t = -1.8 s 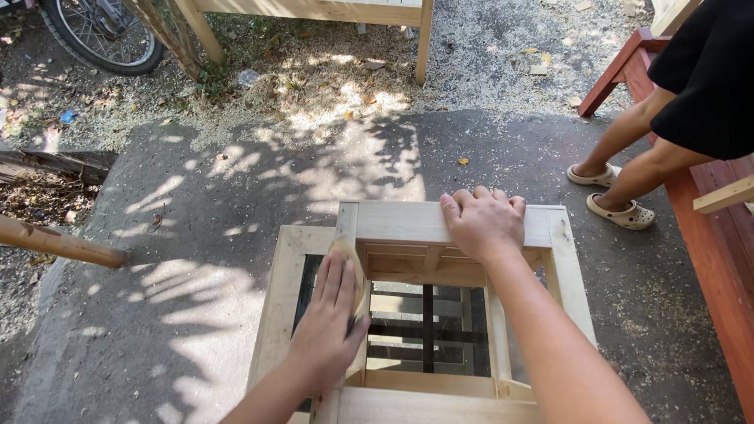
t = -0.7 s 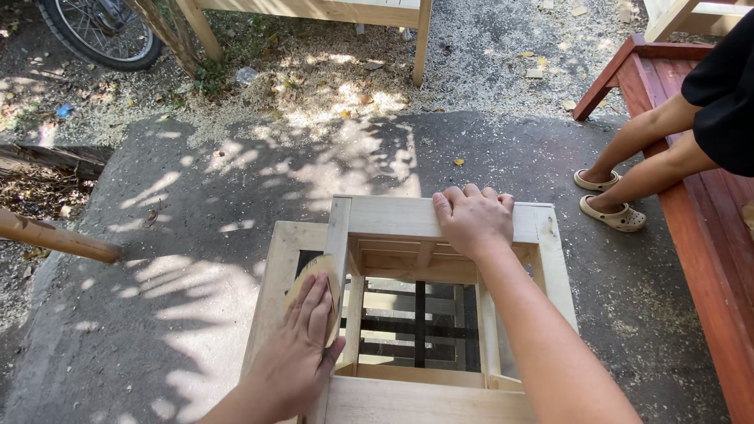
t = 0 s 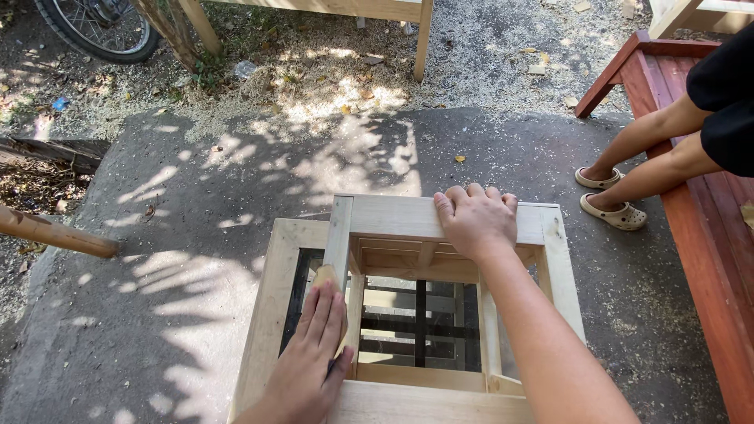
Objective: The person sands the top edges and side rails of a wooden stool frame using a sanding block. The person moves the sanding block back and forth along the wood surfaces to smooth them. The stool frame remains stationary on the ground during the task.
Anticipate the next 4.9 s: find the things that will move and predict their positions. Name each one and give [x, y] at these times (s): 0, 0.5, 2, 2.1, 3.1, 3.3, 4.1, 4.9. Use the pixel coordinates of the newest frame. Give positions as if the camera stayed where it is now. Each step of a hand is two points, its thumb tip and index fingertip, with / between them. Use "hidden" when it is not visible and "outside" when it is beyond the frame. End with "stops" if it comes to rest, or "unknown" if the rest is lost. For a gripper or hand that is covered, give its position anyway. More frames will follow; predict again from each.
tan and dark gray sandpaper sheet: [326, 294] [325, 264] [322, 280] [326, 243] [321, 267] [329, 235] [330, 177] [333, 226]
left hand: [349, 346]/[334, 295] [356, 303]/[342, 256] [356, 319]/[340, 270] [362, 272]/[345, 229] [357, 310]/[345, 261] [364, 262]/[348, 220] [367, 200]/[349, 168] [360, 263]/[345, 220]

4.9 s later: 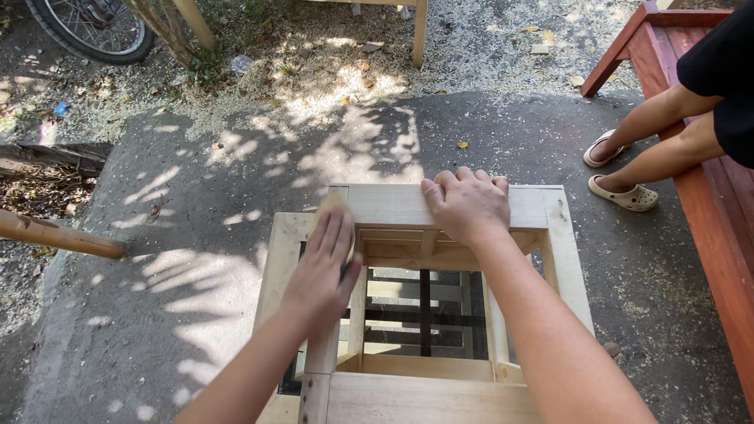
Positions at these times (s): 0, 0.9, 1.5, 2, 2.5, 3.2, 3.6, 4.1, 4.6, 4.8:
tan and dark gray sandpaper sheet: [332, 218] [323, 256] [330, 261] [344, 310] [343, 354] [336, 362] [339, 331] [351, 285] [354, 275] [343, 352]
left hand: [361, 255]/[344, 211] [351, 299]/[333, 253] [354, 308]/[338, 264] [367, 357]/[356, 307] [366, 411]/[353, 353] [355, 412]/[333, 356] [369, 378]/[346, 322] [373, 316]/[344, 272] [377, 301]/[352, 255] [370, 392]/[345, 334]
right hand: [426, 182]/[438, 185] [421, 182]/[434, 186] [423, 179]/[434, 154] [401, 316]/[416, 329] [409, 294]/[423, 311] [400, 281]/[413, 292] [407, 282]/[418, 287] [413, 284]/[426, 290] stops

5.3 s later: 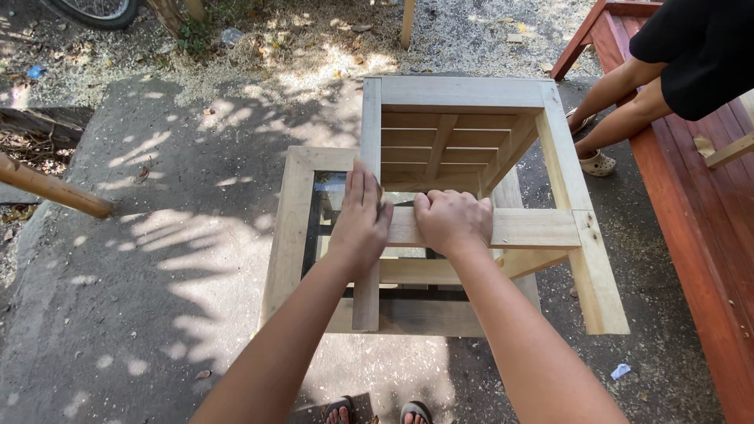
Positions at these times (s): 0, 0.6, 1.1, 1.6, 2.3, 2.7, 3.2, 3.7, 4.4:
tan and dark gray sandpaper sheet: [368, 184] [365, 191] [363, 182] [364, 219] [344, 194] [338, 292] [343, 228] [344, 189] [354, 170]
left hand: [392, 199]/[366, 165] [388, 209]/[362, 174] [378, 179]/[353, 148] [380, 231]/[355, 195] [396, 201]/[371, 165] [396, 327]/[374, 273] [394, 250]/[371, 208] [394, 194]/[367, 160] [395, 178]/[375, 145]
right hand: [422, 195]/[430, 209] [416, 192]/[426, 215] [416, 195]/[426, 215] [415, 197]/[425, 216] [416, 198]/[424, 214] [414, 195]/[422, 212] [414, 194]/[421, 212] [414, 195]/[422, 220] [418, 206]/[426, 228]

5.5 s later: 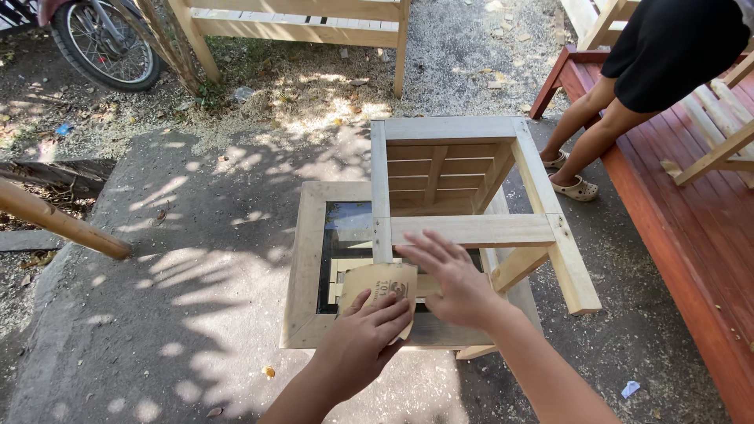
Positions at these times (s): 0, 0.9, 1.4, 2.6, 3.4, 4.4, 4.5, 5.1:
tan and dark gray sandpaper sheet: [378, 297] [423, 258] [394, 258] [421, 241] [396, 194] stops
left hand: [403, 340]/[410, 311] [394, 235]/[405, 242] [323, 231]/[326, 229] [388, 192]/[389, 169] [386, 187]/[386, 162] [385, 184]/[370, 166] [384, 184]/[370, 167] [377, 180]/[361, 166]
right hand: [437, 292]/[401, 251] [448, 248]/[426, 248] [362, 282]/[373, 243] [378, 242]/[400, 203] [384, 202]/[406, 190] [391, 195]/[393, 192] [391, 196]/[387, 196] [389, 197]/[384, 203]

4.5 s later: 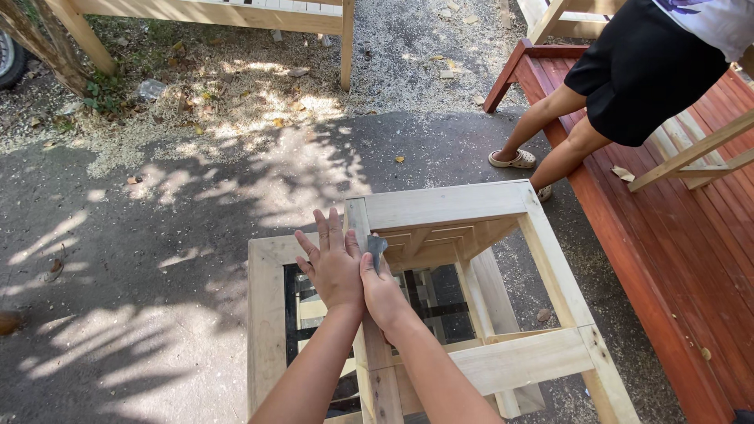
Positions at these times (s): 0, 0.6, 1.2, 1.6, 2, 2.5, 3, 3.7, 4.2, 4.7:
tan and dark gray sandpaper sheet: [376, 253] [374, 257] [380, 273] [384, 264] [381, 256] [381, 276] [386, 258] [380, 253] [387, 267] [392, 260]
right hand: [367, 261]/[360, 250] [365, 262]/[356, 258] [370, 264]/[367, 255] [373, 262]/[371, 257] [370, 262]/[367, 250] [369, 271]/[371, 249] [377, 263]/[359, 281] [368, 259]/[372, 246] [377, 263]/[369, 265] [391, 257]/[361, 268]

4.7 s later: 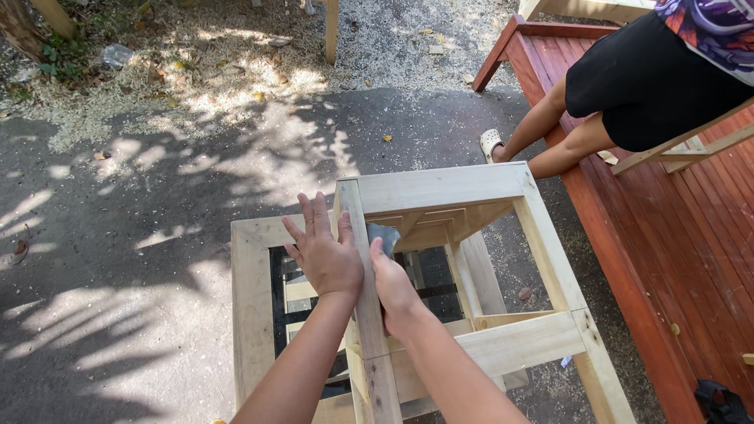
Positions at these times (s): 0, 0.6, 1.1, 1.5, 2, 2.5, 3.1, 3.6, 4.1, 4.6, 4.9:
tan and dark gray sandpaper sheet: [383, 243] [386, 251] [388, 249] [389, 259] [391, 262] [390, 258] [381, 237] [377, 249] [371, 239] [371, 256] [371, 208]
left hand: [346, 213]/[319, 192] [350, 215]/[327, 194] [352, 217]/[335, 199] [352, 216]/[341, 199] [351, 215]/[340, 196] [351, 215]/[339, 198] [347, 215]/[333, 198] [348, 214]/[335, 199] [348, 216]/[331, 199] [282, 211]/[245, 209] [279, 229]/[241, 214]
right hand: [382, 240]/[350, 250] [387, 235]/[352, 249] [385, 232]/[352, 246] [386, 239]/[349, 252] [389, 250]/[352, 266] [389, 254]/[352, 268] [377, 236]/[347, 249] [368, 242]/[355, 243] [361, 242]/[366, 224] [322, 270]/[342, 225] [320, 213]/[340, 173]

